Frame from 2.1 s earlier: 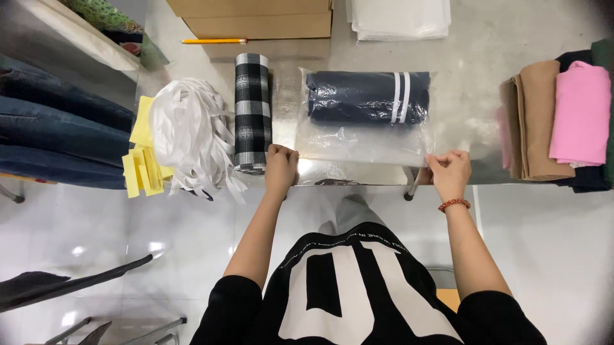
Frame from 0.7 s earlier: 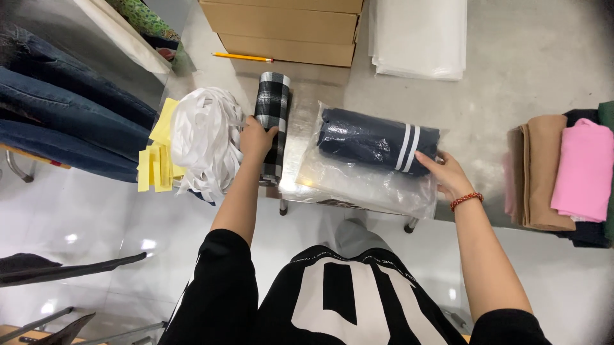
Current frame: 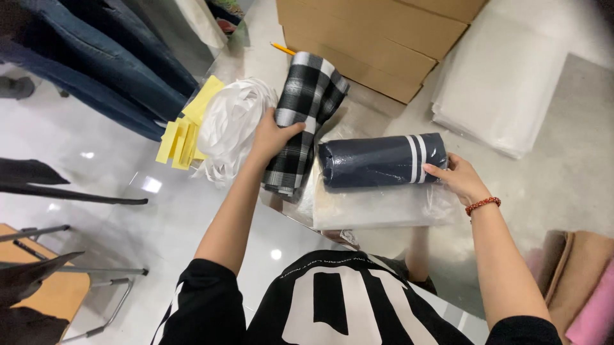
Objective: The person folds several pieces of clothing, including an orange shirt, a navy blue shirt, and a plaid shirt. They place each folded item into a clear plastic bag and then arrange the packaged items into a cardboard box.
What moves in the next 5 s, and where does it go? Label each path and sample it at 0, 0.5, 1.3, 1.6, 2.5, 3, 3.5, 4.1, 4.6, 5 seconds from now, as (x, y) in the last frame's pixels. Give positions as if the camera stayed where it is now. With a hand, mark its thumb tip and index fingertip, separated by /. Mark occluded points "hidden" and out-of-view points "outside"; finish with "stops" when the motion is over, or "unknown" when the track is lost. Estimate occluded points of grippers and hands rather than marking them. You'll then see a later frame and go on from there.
rolled black and white plaid shirt: (299, 125) (268, 149) (415, 219) (454, 236) (434, 224) stops
bagged navy shirt with white stripes: (382, 164) (328, 135) (319, 139) stops
clear plastic zip bag: hidden hidden hidden hidden (511, 81) (515, 78) (513, 81) (520, 81) (493, 113) (510, 142)
left hand: (308, 127)/(283, 115) (253, 127)/(251, 136) (420, 199)/(413, 189) (456, 197)/(427, 180) (436, 142)/(425, 128) (444, 100)/(434, 105) (450, 120)/(444, 124) (468, 105)/(455, 109) (469, 152)/(464, 155) (493, 196)/(497, 189)
right hand: (421, 165)/(439, 155) (343, 113)/(353, 92) (404, 214)/(404, 203) (447, 223)/(442, 217) (522, 140)/(528, 141) (541, 133)/(542, 133) (526, 145)/(539, 143) (533, 150)/(547, 142) (502, 170)/(498, 178) (475, 200)/(487, 171)

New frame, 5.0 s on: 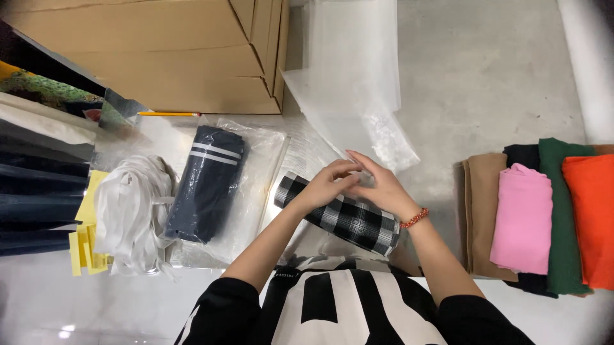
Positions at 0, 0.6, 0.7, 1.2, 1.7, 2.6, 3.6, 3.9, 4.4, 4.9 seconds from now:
rolled black and white plaid shirt: (338, 215) (338, 215) (338, 215) (338, 215) (338, 215) (338, 215) (338, 222) (340, 230) (364, 238) (399, 242)
clear plastic zip bag: (350, 120) (377, 111) (395, 111) (398, 158) (400, 179) (365, 225) (371, 250) (356, 237) (351, 249) (371, 236)
left hand: (358, 174)/(364, 164) (355, 178)/(347, 180) (361, 179)/(351, 182) (397, 219)/(398, 219) (303, 199)/(309, 197) (301, 263)/(304, 250) (318, 237)/(299, 249) (297, 223)/(281, 238) (307, 242)/(305, 257) (323, 246)/(344, 247)
right hand: (345, 185)/(350, 152) (508, 78)/(510, 68) (502, 91)/(550, 68) (408, 221)/(410, 214) (461, 268)/(458, 263) (343, 287)/(354, 271) (345, 235)/(356, 212) (323, 255)/(343, 216) (364, 287)/(388, 255) (436, 303)/(402, 275)

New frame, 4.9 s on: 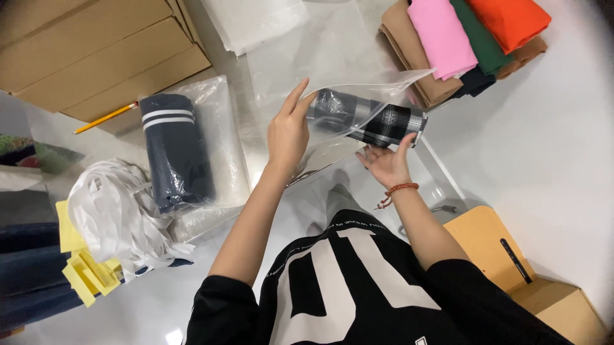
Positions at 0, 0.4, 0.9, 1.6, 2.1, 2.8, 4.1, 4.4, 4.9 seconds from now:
rolled black and white plaid shirt: (366, 118) (364, 117) (372, 112) (386, 123) (435, 171) (348, 147) (326, 105) (322, 103) (314, 83)
clear plastic zip bag: (331, 81) (326, 70) (330, 71) (318, 77) (320, 76) (329, 85) (330, 99) (333, 100) (330, 95)
left hand: (299, 111)/(314, 97) (288, 120)/(308, 102) (301, 124)/(317, 103) (296, 129)/(309, 105) (292, 145)/(320, 111) (311, 157)/(335, 136) (306, 180)/(319, 168) (290, 153)/(284, 161) (302, 162)/(302, 168)
right hand: (413, 129)/(382, 142) (393, 113)/(392, 130) (403, 107)/(410, 124) (420, 111)/(433, 120) (451, 123)/(450, 122) (359, 103)/(367, 77) (345, 96)/(365, 78) (319, 135)/(314, 107) (298, 124)/(295, 96)

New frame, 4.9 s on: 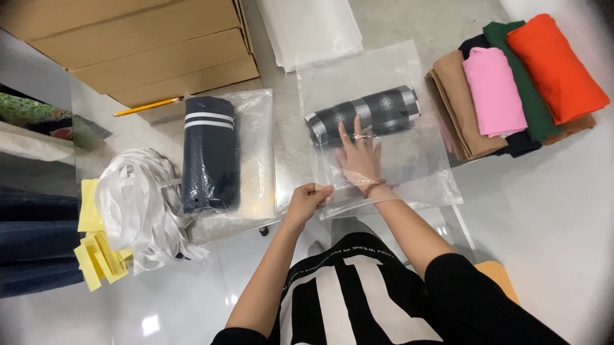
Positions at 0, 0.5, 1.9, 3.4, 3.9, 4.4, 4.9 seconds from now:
rolled black and white plaid shirt: (363, 116) (355, 72) (356, 85) stops
clear plastic zip bag: (374, 129) (374, 127) (359, 138) (359, 139) (357, 156) (362, 148) (362, 134)
left hand: (333, 189)/(331, 194) (336, 194)/(332, 199) (309, 162)/(292, 136) (339, 181)/(333, 159) (349, 225)/(341, 189) (329, 220)/(342, 198) (309, 171)/(305, 157)
right hand: (337, 150)/(339, 123) (331, 107)/(331, 77) (415, 117)/(421, 100) (404, 176)/(436, 176) (413, 216)/(411, 219) (428, 213)/(427, 214) (431, 152)/(436, 147)

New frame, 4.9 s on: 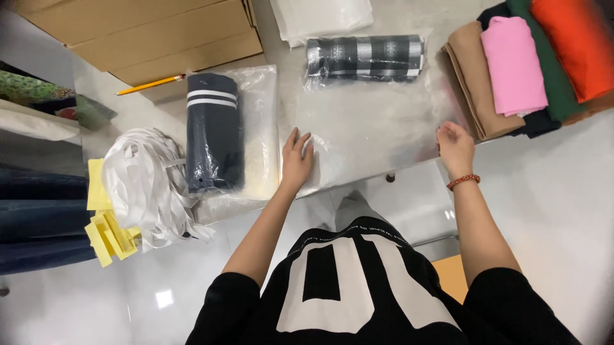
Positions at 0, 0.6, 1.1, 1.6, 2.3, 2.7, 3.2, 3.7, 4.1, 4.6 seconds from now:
rolled black and white plaid shirt: (365, 58) (367, 47) outside (365, 81) (351, 114) (351, 115) (352, 112) (352, 112) (352, 96) (357, 100)
clear plastic zip bag: (366, 110) (370, 99) outside (367, 109) (354, 139) (355, 140) (357, 136) (357, 136) (355, 114) (358, 105)
left hand: (311, 149)/(308, 134) (295, 80)/(295, 84) outside (304, 145)/(294, 155) (291, 182)/(280, 173) (304, 126)/(292, 129) (306, 118)/(281, 117) (303, 145)/(294, 145) (299, 114)/(299, 124) (307, 134)/(297, 134)
right hand: (439, 129)/(444, 124) (453, 67)/(448, 76) outside (433, 148)/(437, 146) (414, 129)/(433, 116) (413, 108)/(419, 110) (405, 102)/(413, 106) (413, 123)/(423, 125) (420, 101)/(419, 109) (418, 121)/(420, 121)

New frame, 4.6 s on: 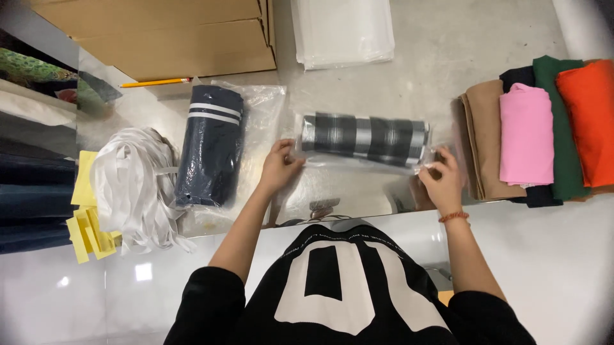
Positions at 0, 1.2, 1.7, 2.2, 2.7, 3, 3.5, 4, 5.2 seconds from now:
rolled black and white plaid shirt: (365, 138) (374, 150) (363, 150) stops
bagged navy shirt with white stripes: (211, 146) (212, 140) (222, 148) (231, 146) (234, 144) (235, 142) (237, 138) stops
clear plastic zip bag: (365, 144) (370, 158) (361, 157) stops
left hand: (308, 163)/(299, 161) (229, 157)/(216, 142) (269, 165)/(252, 149) (269, 163)/(254, 147) (269, 166)/(252, 148) (266, 192)/(248, 177) (230, 217)/(210, 220) (216, 193)/(219, 199) (209, 193)/(214, 202)
right hand: (423, 170)/(425, 170) (328, 157)/(325, 126) (232, 123)/(231, 95) (242, 120)/(245, 98) (252, 121)/(249, 97) (254, 115)/(253, 94) (292, 115)/(301, 106) (257, 95)/(278, 100) (279, 98)/(287, 101)

